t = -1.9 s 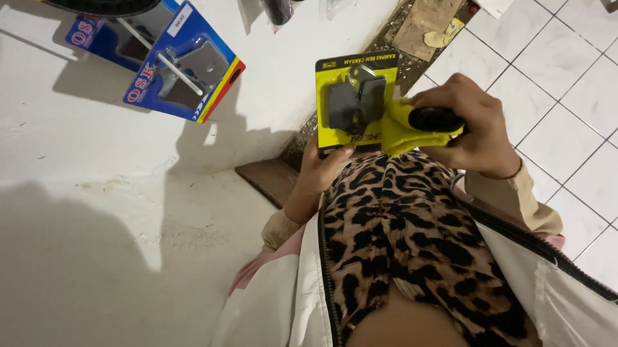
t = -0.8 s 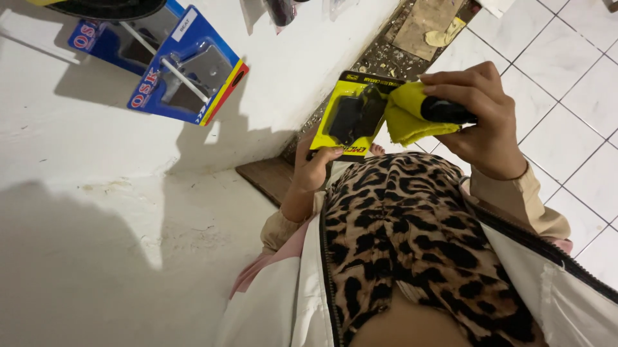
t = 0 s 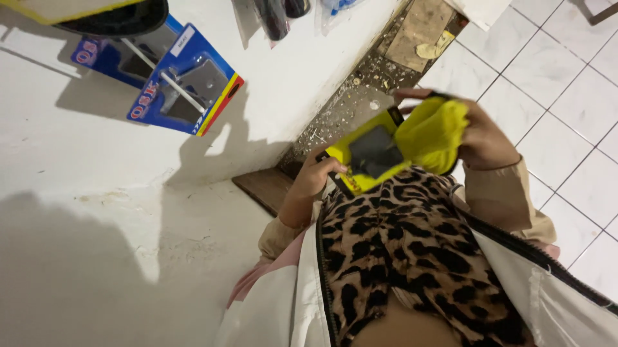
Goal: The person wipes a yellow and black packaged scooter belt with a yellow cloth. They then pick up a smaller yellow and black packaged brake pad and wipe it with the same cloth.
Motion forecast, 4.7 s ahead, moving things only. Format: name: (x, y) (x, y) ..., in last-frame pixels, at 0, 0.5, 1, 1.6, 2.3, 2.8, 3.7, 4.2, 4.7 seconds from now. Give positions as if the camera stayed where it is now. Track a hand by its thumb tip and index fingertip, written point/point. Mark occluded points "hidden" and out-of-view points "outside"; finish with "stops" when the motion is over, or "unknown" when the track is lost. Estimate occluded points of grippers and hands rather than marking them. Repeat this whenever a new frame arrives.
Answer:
yellow and black packaged brake pad: (373, 152) (380, 136) (358, 101) (364, 105) (348, 100) (357, 99) (360, 94) (365, 94) (370, 98)
yellow cloth with black edge: (435, 134) (426, 129) (394, 133) (381, 133) (358, 141) (354, 148) (369, 122) (371, 131) (380, 128)
left hand: (343, 166)/(345, 166) (327, 157)/(362, 154) (347, 154)/(351, 134) (335, 138)/(334, 111) (336, 145)/(333, 116) (349, 155)/(345, 127) (336, 144)/(342, 124) (337, 142)/(344, 120) (343, 143)/(349, 119)
right hand: (450, 141)/(411, 102) (445, 137)/(425, 94) (398, 144)/(389, 118) (382, 155)/(390, 96) (354, 156)/(363, 121) (357, 166)/(352, 134) (362, 127)/(373, 100) (368, 143)/(369, 109) (376, 134)/(384, 110)

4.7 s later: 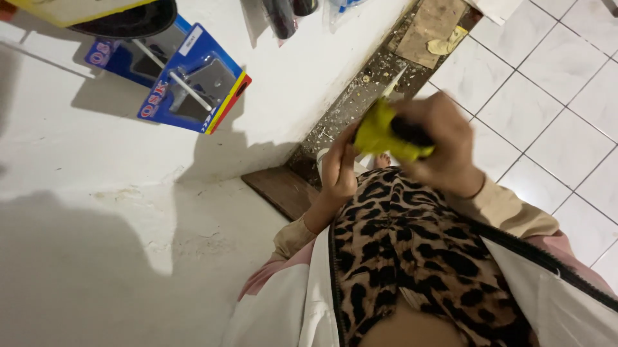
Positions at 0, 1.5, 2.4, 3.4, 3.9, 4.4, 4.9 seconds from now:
yellow and black packaged brake pad: (380, 101) (376, 123) (385, 134) (379, 133) stops
yellow cloth with black edge: (390, 132) (431, 120) (438, 115) (412, 127) (419, 120) (409, 126) (418, 115)
left hand: (352, 146)/(358, 122) (359, 152)/(354, 127) (370, 160)/(368, 132) (373, 157)/(375, 134) (374, 156)/(371, 131) (372, 154)/(371, 127) (373, 154)/(369, 123)
right hand: (385, 138)/(394, 114) (439, 136)/(419, 120) (444, 132)/(425, 122) (395, 156)/(394, 144) (397, 138)/(399, 135) (398, 157)/(392, 144) (411, 130)/(404, 125)

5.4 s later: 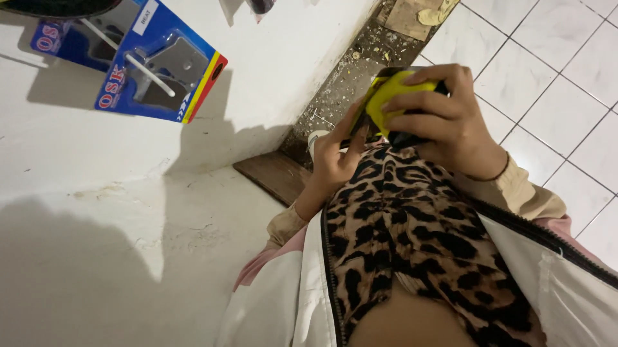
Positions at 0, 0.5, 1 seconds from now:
yellow cloth with black edge: (401, 103) (418, 86) (483, 62)
left hand: (365, 134)/(357, 103) (368, 136)/(359, 107) (350, 131)/(337, 97)
right hand: (389, 140)/(386, 126) (403, 95)/(399, 95) (475, 69)/(498, 39)

